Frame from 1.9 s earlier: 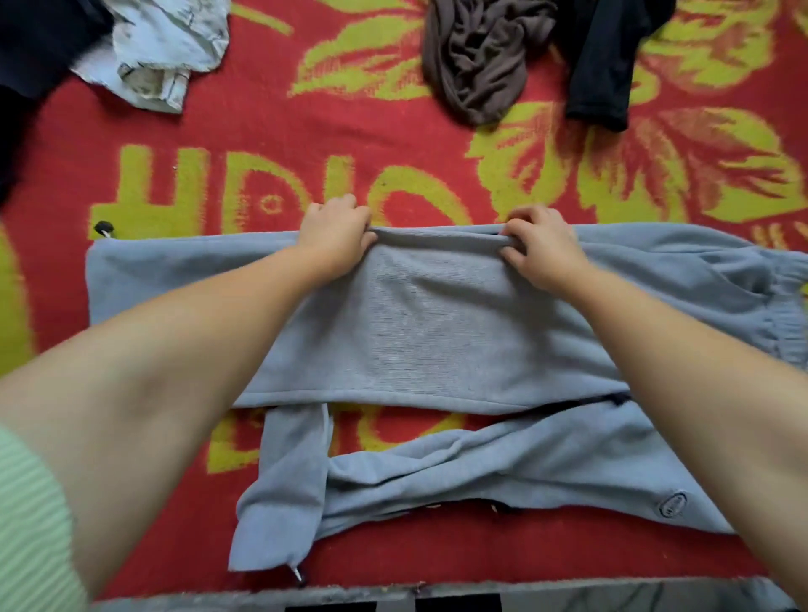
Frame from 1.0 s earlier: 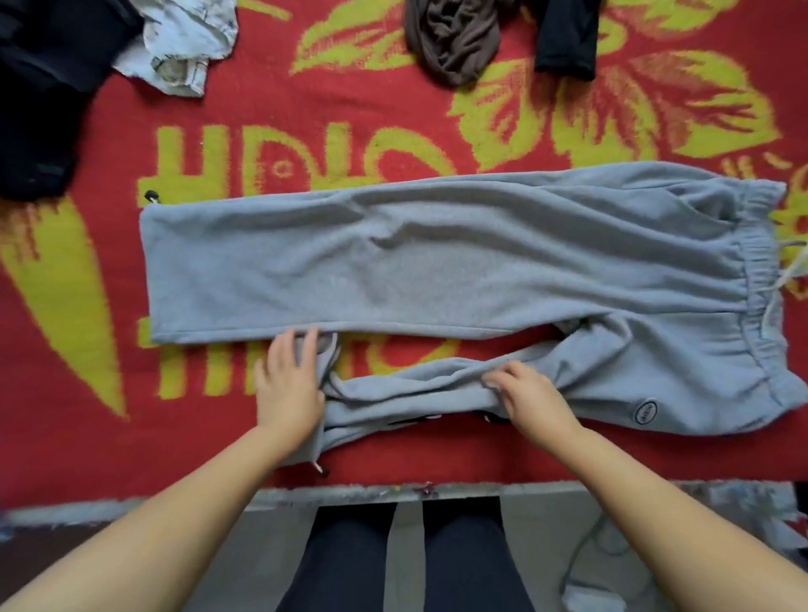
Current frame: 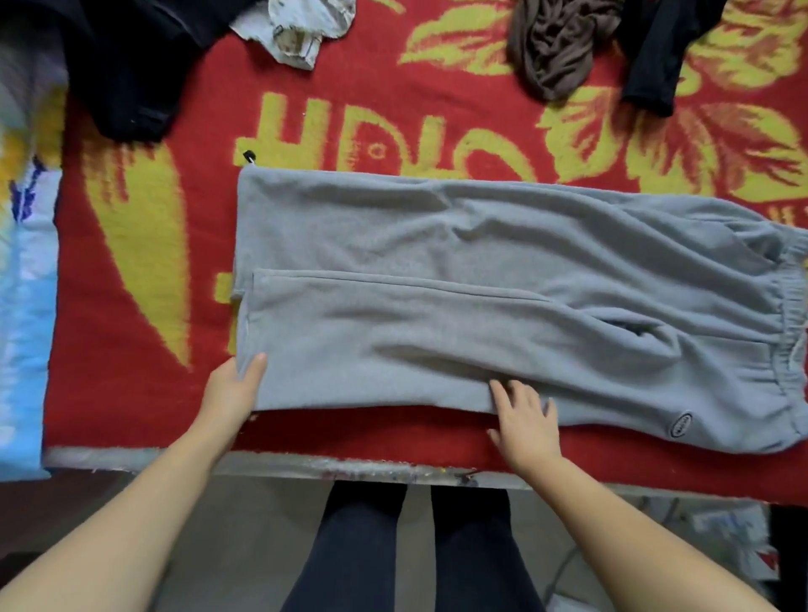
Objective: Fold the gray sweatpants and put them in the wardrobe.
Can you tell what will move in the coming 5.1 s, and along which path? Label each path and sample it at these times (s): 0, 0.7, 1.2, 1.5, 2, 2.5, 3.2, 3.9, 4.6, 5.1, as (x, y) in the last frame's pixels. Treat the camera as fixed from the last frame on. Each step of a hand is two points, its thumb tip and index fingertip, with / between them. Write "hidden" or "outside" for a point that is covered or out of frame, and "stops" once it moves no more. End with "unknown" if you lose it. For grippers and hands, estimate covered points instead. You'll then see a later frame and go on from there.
gray sweatpants: (518, 303) (507, 314) (523, 320) (512, 325) (528, 329) (520, 360) (481, 367) (405, 399) (495, 374) (555, 377)
left hand: (262, 357)/(266, 360) (311, 308)/(308, 258) (241, 221)/(244, 201) (282, 187)/(288, 185) (279, 278)/(277, 276) (240, 384)/(237, 366) (257, 397)/(259, 393) (220, 414)/(214, 439) (436, 340)/(433, 302) (683, 409)/(683, 363)
right hand: (493, 430)/(497, 382) (602, 326)/(583, 316) (604, 205)/(595, 173) (585, 203)/(592, 193) (673, 330)/(680, 299) (518, 414)/(508, 395) (337, 433)/(327, 419) (265, 296)/(264, 291) (546, 328)/(538, 290) outside

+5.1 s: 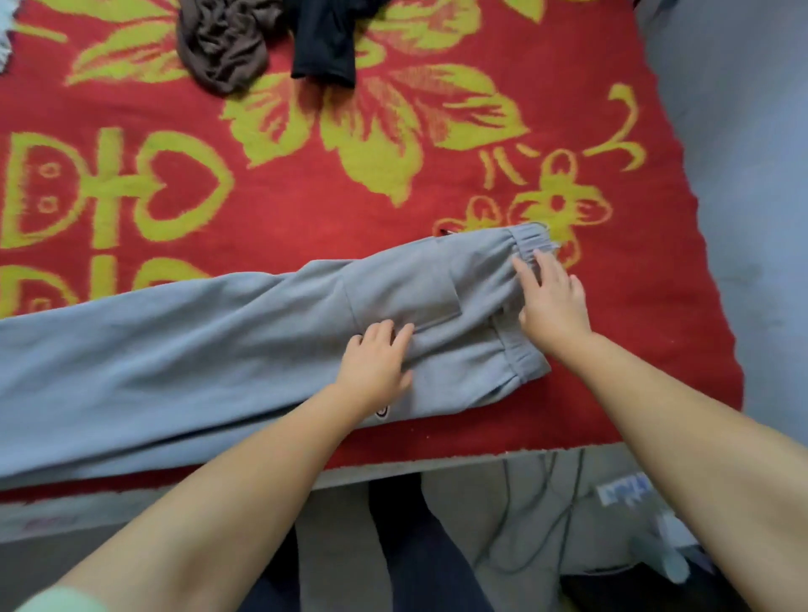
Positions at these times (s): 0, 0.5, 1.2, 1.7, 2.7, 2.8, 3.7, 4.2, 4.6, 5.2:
gray sweatpants: (246, 360) (268, 363) (298, 352) (302, 363) (333, 360) (337, 357) (234, 374) (190, 381) (199, 379) (65, 394)
left hand: (408, 367)/(406, 320) (377, 353)/(378, 345) (337, 413)/(345, 373) (293, 483)/(311, 446) (462, 357)/(462, 329) (448, 346)/(452, 311) (349, 366)/(365, 369) (253, 344)/(222, 328) (288, 390)/(250, 359) (40, 426)/(71, 420)
right hand: (528, 308)/(522, 259) (512, 319)/(509, 321) (551, 317)/(552, 309) (561, 328)/(574, 330) (552, 383)/(530, 357) (580, 342)/(560, 321) (406, 309)/(429, 286) (419, 324)/(445, 316) (400, 333)/(409, 325) (79, 362)/(84, 342)

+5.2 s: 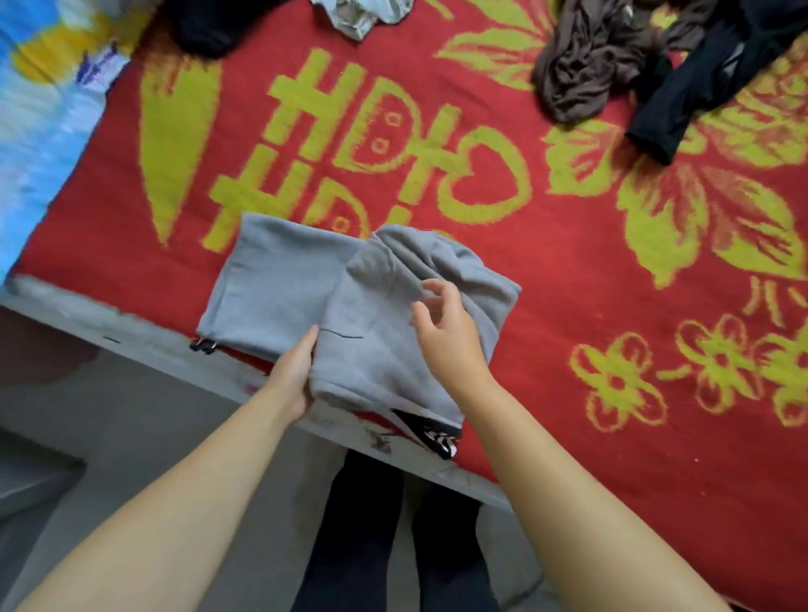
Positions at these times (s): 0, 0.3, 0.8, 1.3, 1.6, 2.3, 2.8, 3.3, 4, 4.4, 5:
gray sweatpants: (372, 315) (350, 307) (297, 281) (175, 243) (197, 252) (229, 264) (211, 253) (206, 248) (57, 334) outside outside
left hand: (328, 326)/(350, 333) (347, 338)/(331, 307) (260, 315)/(265, 307) (145, 258)/(111, 224) (219, 290)/(175, 274) (101, 315)/(116, 327) (257, 300)/(224, 280) (305, 347)/(253, 284) (55, 377)/(13, 324) outside outside
right hand: (416, 303)/(418, 286) (445, 332)/(466, 328) (331, 249)/(335, 242) (244, 239)/(237, 214) (233, 250)/(226, 234) (212, 156)/(240, 157) (279, 197)/(263, 175) (293, 257)/(251, 241) (117, 271)/(84, 276) outside outside

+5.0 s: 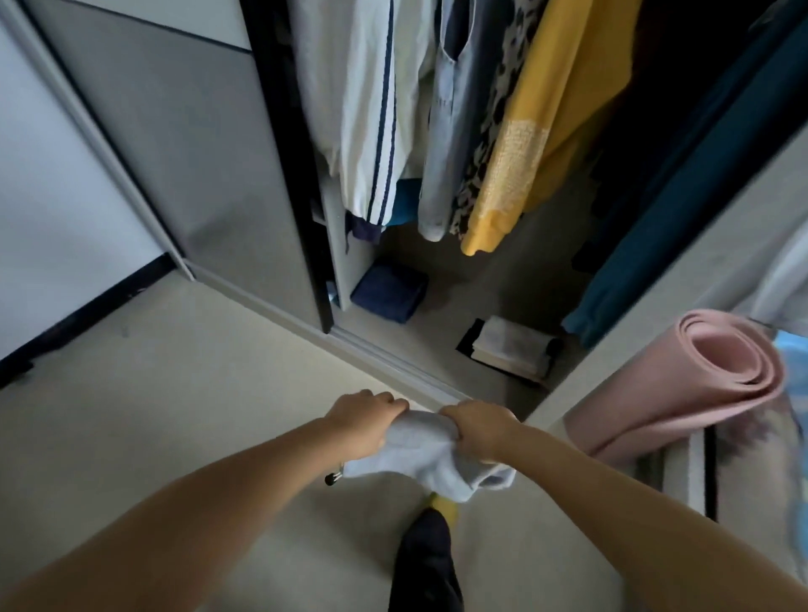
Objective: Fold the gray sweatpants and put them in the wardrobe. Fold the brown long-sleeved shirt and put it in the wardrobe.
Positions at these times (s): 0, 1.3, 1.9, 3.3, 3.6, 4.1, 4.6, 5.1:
gray sweatpants: (423, 452) (451, 310) (444, 303) hidden hidden hidden hidden hidden
left hand: (375, 425)/(400, 406) (422, 328)/(432, 318) (420, 332)/(437, 317) outside outside outside outside outside
right hand: (453, 452)/(448, 442) (434, 356)/(446, 332) (433, 337)/(438, 323) outside outside unknown

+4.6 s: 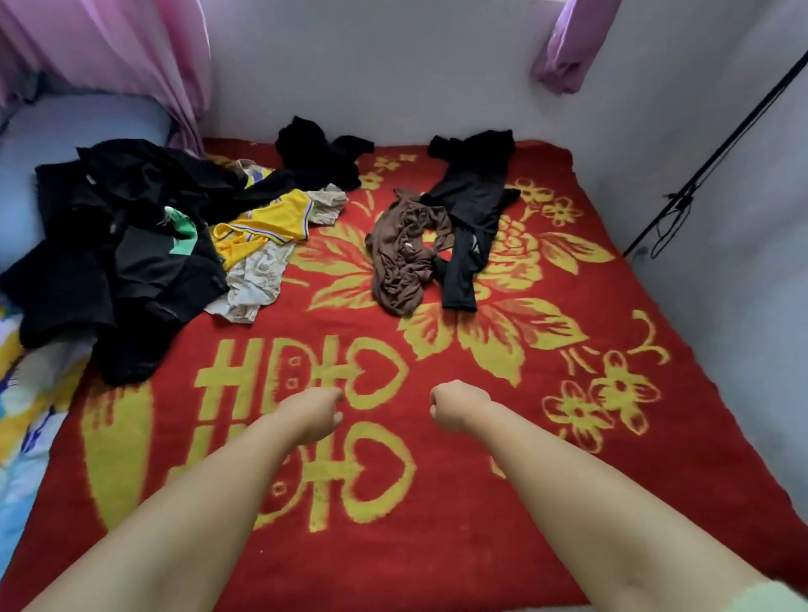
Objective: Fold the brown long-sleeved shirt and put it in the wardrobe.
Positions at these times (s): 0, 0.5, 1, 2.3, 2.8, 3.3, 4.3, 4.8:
brown long-sleeved shirt: (407, 250) (407, 250) (404, 269) (371, 381) (377, 385) (399, 331) (331, 269) (337, 303)
left hand: (342, 408)/(341, 392) (378, 348)/(373, 336) (372, 359)/(365, 341) (357, 433)/(349, 450) (334, 437)/(351, 413) (361, 308)/(357, 314) (200, 148)/(226, 159) (233, 196)/(230, 192)
right hand: (436, 402)/(438, 407) (416, 340)/(416, 340) (406, 291)/(402, 289) (395, 434)/(399, 456) (363, 349)/(357, 347) (405, 248)/(380, 218) (459, 125)/(451, 108) (335, 142)/(344, 162)

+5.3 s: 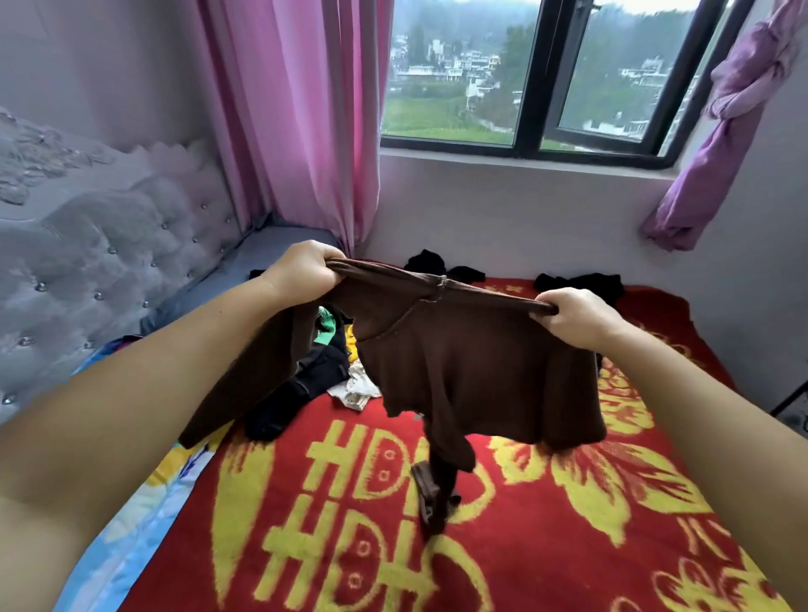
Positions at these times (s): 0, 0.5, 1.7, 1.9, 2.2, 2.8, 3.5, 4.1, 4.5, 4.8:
brown long-sleeved shirt: (448, 366) (423, 366) (417, 381) (399, 403) (428, 384) (437, 352) (437, 385) (411, 388) (383, 356) (407, 343)
left hand: (333, 274)/(348, 281) (398, 231)/(405, 234) (421, 289)/(422, 288) (449, 294)/(452, 293) (411, 358)/(423, 342) (378, 269)/(390, 268) (426, 257)/(446, 216) (464, 256)/(466, 253) (399, 198)/(397, 192) (373, 144)/(381, 134)
right hand: (530, 311)/(532, 320) (450, 353)/(447, 301) (518, 281)/(516, 262) (419, 323)/(411, 318) (442, 268)/(433, 277) (499, 253)/(507, 283) (462, 289)/(438, 275) (444, 364)/(432, 320) (468, 322)/(457, 324) (460, 360)/(453, 355)

